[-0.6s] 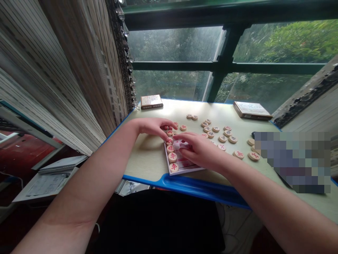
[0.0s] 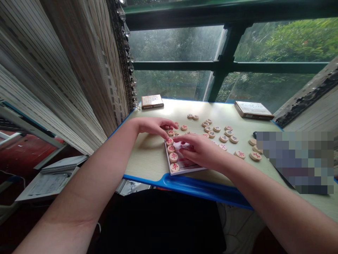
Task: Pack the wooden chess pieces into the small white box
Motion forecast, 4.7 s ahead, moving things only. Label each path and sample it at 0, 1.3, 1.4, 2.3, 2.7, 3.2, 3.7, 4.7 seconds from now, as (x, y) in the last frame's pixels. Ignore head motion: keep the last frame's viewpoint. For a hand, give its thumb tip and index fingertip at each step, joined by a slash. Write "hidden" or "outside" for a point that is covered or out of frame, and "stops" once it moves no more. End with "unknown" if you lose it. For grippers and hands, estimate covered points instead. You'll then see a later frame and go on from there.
left hand: (170, 140)/(180, 129) (174, 127)/(176, 127) (174, 127)/(176, 126) (175, 130)/(177, 126) (176, 133)/(177, 126) (177, 134)/(178, 126) (178, 131)/(178, 126) (176, 127)/(178, 124)
right hand: (182, 149)/(171, 140) (198, 134)/(186, 131) (198, 134)/(187, 132) (229, 116)/(218, 115) (207, 134)/(205, 134) (220, 136)/(218, 135) (219, 141)/(218, 140) (215, 140)/(214, 139)

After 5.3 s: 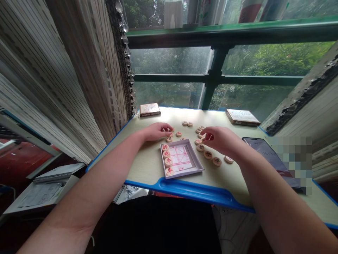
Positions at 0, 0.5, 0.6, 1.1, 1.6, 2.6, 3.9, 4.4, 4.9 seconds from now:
round wooden chess piece with red cross-shaped character: hidden (215, 150) (215, 150) (207, 139) (198, 136) (221, 111) (172, 168) (169, 170) (168, 170)
right hand: (204, 141)/(200, 137) (214, 150)/(210, 148) (216, 152)/(212, 148) (205, 143)/(203, 139) (193, 137)/(193, 134) (220, 112)/(224, 104) (174, 172)/(171, 167) (174, 171)/(172, 169) (176, 169)/(171, 171)

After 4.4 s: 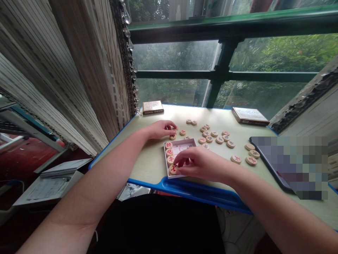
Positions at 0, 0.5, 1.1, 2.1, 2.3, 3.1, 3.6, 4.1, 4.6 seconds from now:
left hand: (177, 133)/(177, 129) (176, 131)/(177, 129) (174, 129)/(176, 129) (173, 124)/(172, 126) (173, 124)/(170, 127) (173, 127)/(169, 130) stops
right hand: (178, 171)/(175, 169) (180, 169)/(174, 171) (188, 137)/(185, 138) (213, 125)/(208, 125) (212, 130)/(210, 132) (234, 129)/(228, 123) (227, 134)/(224, 131) (234, 145)/(227, 132) (246, 152)/(238, 135)

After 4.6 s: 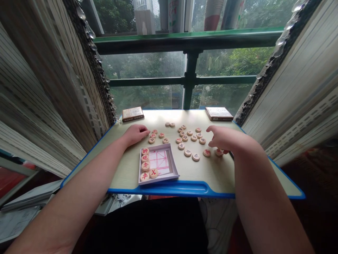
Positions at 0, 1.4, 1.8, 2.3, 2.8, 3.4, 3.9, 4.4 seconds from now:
round wooden chess piece with red character: (219, 152) (158, 156) (154, 157) hidden hidden hidden (154, 156) hidden
right hand: (212, 145)/(207, 131) (160, 157)/(159, 156) (155, 160)/(152, 158) (153, 164)/(153, 161) (150, 174)/(151, 173) (153, 168)/(151, 170) (153, 176)/(155, 179) (151, 163)/(151, 168)

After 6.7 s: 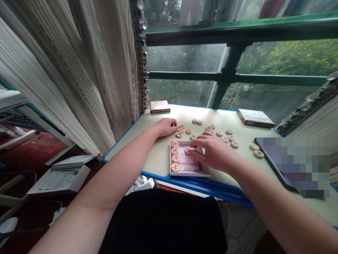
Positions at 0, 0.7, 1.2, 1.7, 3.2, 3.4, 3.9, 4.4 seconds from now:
round wooden chess piece with red character: (189, 150) (184, 151) (183, 150) stops
right hand: (192, 150)/(190, 149) (188, 151)/(188, 153) (185, 150)/(185, 152) (183, 150)/(182, 148) (213, 129)/(208, 130) (213, 131)/(214, 135) (214, 130)/(215, 130) (223, 125)/(221, 125)

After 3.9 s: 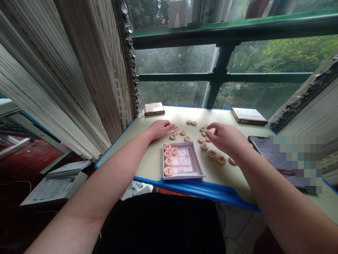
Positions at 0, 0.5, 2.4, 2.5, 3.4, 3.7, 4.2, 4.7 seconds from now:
round wooden chess piece: (247, 146) (247, 146) (247, 146) (247, 146) (241, 145) (239, 145) (237, 135) (201, 137)
left hand: (175, 125)/(169, 130) (176, 127)/(172, 129) (182, 134)/(181, 130) (183, 133)/(182, 129) (179, 133)/(180, 131) (178, 132)/(179, 131) (180, 133)/(182, 131) (183, 133)/(184, 130)
right hand: (207, 131)/(208, 131) (215, 126)/(214, 125) unknown

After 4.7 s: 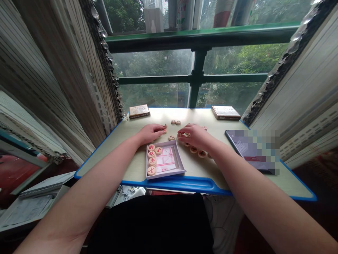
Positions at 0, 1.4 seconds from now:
round wooden chess piece: (181, 135) (160, 146)
right hand: (179, 137)/(178, 134) (160, 150)/(158, 147)

